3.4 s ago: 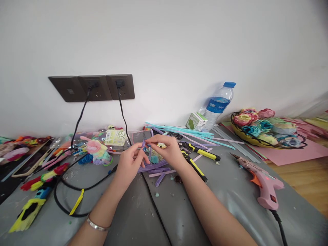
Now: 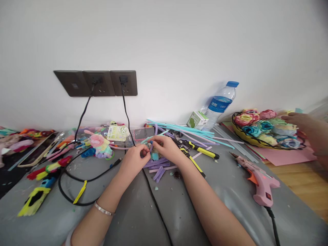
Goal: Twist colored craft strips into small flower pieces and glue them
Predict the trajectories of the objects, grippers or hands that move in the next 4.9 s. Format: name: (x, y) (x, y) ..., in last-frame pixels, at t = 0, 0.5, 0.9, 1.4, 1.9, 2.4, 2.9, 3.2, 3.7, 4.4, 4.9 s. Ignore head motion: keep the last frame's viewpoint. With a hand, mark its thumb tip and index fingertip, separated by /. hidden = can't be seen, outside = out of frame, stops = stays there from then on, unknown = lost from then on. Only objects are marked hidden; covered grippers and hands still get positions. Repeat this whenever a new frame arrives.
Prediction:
long purple pipe cleaner: (155, 135) (160, 128) (171, 128) (161, 134) (161, 135) (162, 136) (163, 136) (164, 135) (164, 136) (163, 135) (160, 137)
short folded purple pipe cleaner piece: hidden (144, 160) (145, 151) (145, 139) (144, 140) (144, 141) (145, 139) (145, 139) (145, 140) (145, 140) (148, 147)
left hand: (147, 153)/(149, 154) (145, 161)/(147, 158) (146, 153)/(147, 149) (145, 145)/(142, 138) (143, 142)/(140, 138) (143, 143)/(141, 138) (145, 139)/(143, 137) (144, 140)/(142, 138) (142, 140)/(141, 139) (140, 138)/(136, 138) (145, 141)/(142, 142)
right hand: (153, 143)/(148, 145) (159, 131)/(160, 128) (167, 122)/(170, 136) (154, 133)/(155, 135) (151, 136)/(154, 139) (150, 138)/(152, 139) (151, 138)/(153, 138) (151, 136)/(154, 138) (150, 138)/(153, 141) (152, 139)/(153, 141) (155, 148)/(154, 150)

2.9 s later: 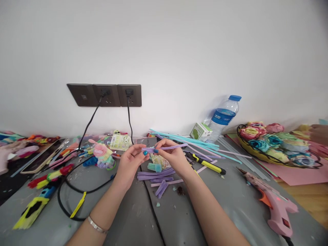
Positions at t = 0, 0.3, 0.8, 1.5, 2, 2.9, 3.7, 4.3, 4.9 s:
long purple pipe cleaner: (167, 148) (167, 147) (167, 148) (167, 148) (164, 149) (171, 149) (164, 143) (160, 145) (163, 146)
short folded purple pipe cleaner piece: (148, 150) (148, 150) (148, 152) (148, 152) (151, 159) (152, 147) (151, 152) (155, 158) (151, 151)
left hand: (148, 150)/(146, 147) (148, 151)/(145, 149) (145, 151)/(144, 150) (143, 149)/(139, 148) (149, 153)/(145, 153) (153, 161)/(156, 162) (156, 158)/(154, 162) (154, 163)/(150, 167) (146, 154)/(149, 153)
right hand: (154, 150)/(157, 149) (154, 148)/(157, 149) (153, 150)/(156, 152) (155, 151)/(156, 153) (158, 161)/(157, 163) (158, 155)/(159, 154) (160, 149)/(159, 149) (157, 151)/(158, 148) (158, 148)/(161, 147)

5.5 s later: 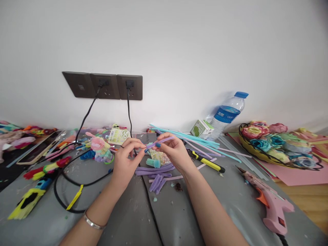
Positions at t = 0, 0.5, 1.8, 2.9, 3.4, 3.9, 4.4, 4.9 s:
long purple pipe cleaner: (161, 141) (160, 149) (155, 151) (155, 152) (153, 150) (152, 149) stops
short folded purple pipe cleaner piece: (149, 146) (143, 148) (143, 151) hidden hidden hidden hidden hidden
left hand: (142, 149)/(146, 150) (149, 148)/(147, 147) (154, 154)/(142, 156) (156, 157)/(152, 154) (150, 157)/(151, 158) (150, 156)/(152, 154) (147, 153)/(148, 156) (147, 150)/(147, 154)
right hand: (157, 143)/(159, 141) (151, 150)/(156, 151) (157, 147)/(155, 146) (155, 147)/(154, 142) (155, 145)/(155, 142) (153, 146)/(153, 144) (154, 145)/(154, 145) (154, 143)/(152, 144)

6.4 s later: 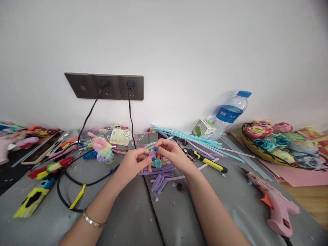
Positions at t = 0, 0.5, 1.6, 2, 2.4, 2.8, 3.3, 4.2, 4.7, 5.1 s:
long purple pipe cleaner: (152, 153) (154, 154) (154, 157) (155, 158) (154, 157) (154, 156) (154, 157) (148, 156) (153, 161) (148, 149)
left hand: (155, 156)/(155, 159) (154, 154)/(155, 160) (154, 155)/(152, 166) (154, 155)/(150, 166) (154, 153)/(151, 164) (153, 152)/(152, 163) (154, 152)/(152, 163) (151, 159)/(150, 157) (153, 159)/(154, 160) (151, 150)/(148, 148)
right hand: (153, 149)/(155, 151) (155, 149)/(156, 151) (155, 155)/(153, 155) (156, 157)/(155, 157) (155, 155)/(156, 157) (156, 154)/(155, 156) (155, 155)/(156, 156) (170, 132)/(161, 136) (165, 134)/(162, 140) (151, 151)/(152, 151)

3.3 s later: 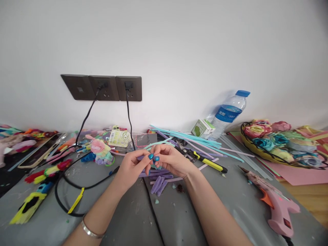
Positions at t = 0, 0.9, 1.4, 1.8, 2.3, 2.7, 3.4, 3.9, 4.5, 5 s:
long purple pipe cleaner: (153, 159) (148, 158) (152, 163) (147, 151) (150, 150) stops
left hand: (153, 154)/(152, 165) (151, 160)/(149, 159) (152, 161)/(153, 162) (150, 151)/(147, 150) (152, 153)/(148, 151) (151, 151)/(149, 150) (148, 149)/(145, 148) (148, 148)/(145, 147) (147, 147)/(145, 147) (149, 151)/(148, 150)
right hand: (154, 157)/(156, 158) (169, 133)/(160, 137) (164, 135)/(161, 141) (150, 153)/(151, 153) (152, 149)/(154, 149) (154, 147)/(155, 147) (153, 146)/(154, 147) (153, 147)/(154, 148) (150, 148)/(152, 148) (152, 148)/(152, 150)

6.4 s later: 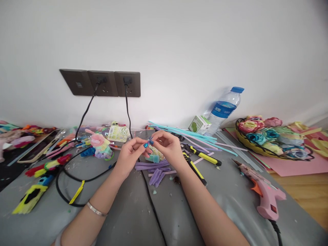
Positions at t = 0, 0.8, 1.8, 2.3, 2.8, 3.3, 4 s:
long purple pipe cleaner: (149, 142) (149, 145) (151, 151) (153, 160) (148, 141) (146, 144) (148, 145)
left hand: (148, 144)/(148, 145) (150, 147)/(147, 146) (152, 152)/(146, 156) (154, 159)/(151, 162) (147, 143)/(143, 147) (144, 146)/(145, 149) (145, 147)/(147, 151)
right hand: (151, 141)/(153, 142) (149, 143)/(151, 144) (152, 149)/(151, 151) (153, 159)/(155, 154) (153, 138)/(156, 139) (148, 143)/(149, 143) (150, 144)/(151, 145)

